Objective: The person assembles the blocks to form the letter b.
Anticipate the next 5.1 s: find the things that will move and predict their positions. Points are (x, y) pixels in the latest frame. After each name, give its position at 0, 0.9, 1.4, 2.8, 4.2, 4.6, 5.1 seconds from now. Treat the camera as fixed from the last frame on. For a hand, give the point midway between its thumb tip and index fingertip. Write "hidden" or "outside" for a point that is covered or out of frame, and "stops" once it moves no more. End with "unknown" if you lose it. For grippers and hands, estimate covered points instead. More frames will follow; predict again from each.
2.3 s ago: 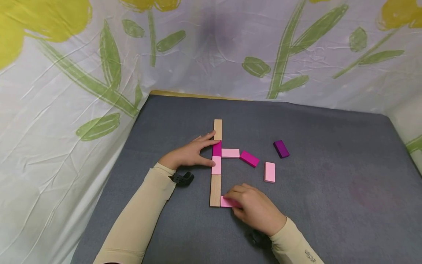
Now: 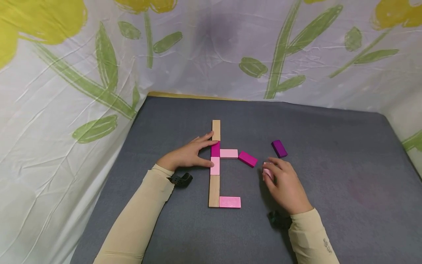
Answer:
pale pink block: (268, 172) (265, 177) (260, 181) (252, 192) stops
right hand: (259, 170) (256, 174) (252, 180) (242, 192) (244, 185) (251, 177) (265, 154)

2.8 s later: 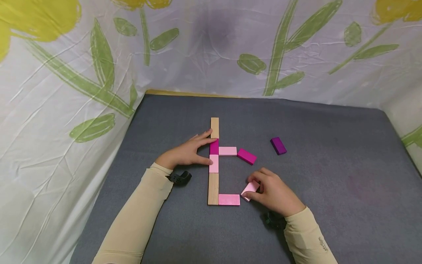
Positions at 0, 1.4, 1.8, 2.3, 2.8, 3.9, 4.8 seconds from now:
dark purple block: (278, 145) (278, 145) (278, 145) (278, 147) (279, 145) (273, 159) (263, 170)
right hand: (241, 190) (243, 183) (250, 174) (264, 151) (274, 146) (266, 159) (258, 170)

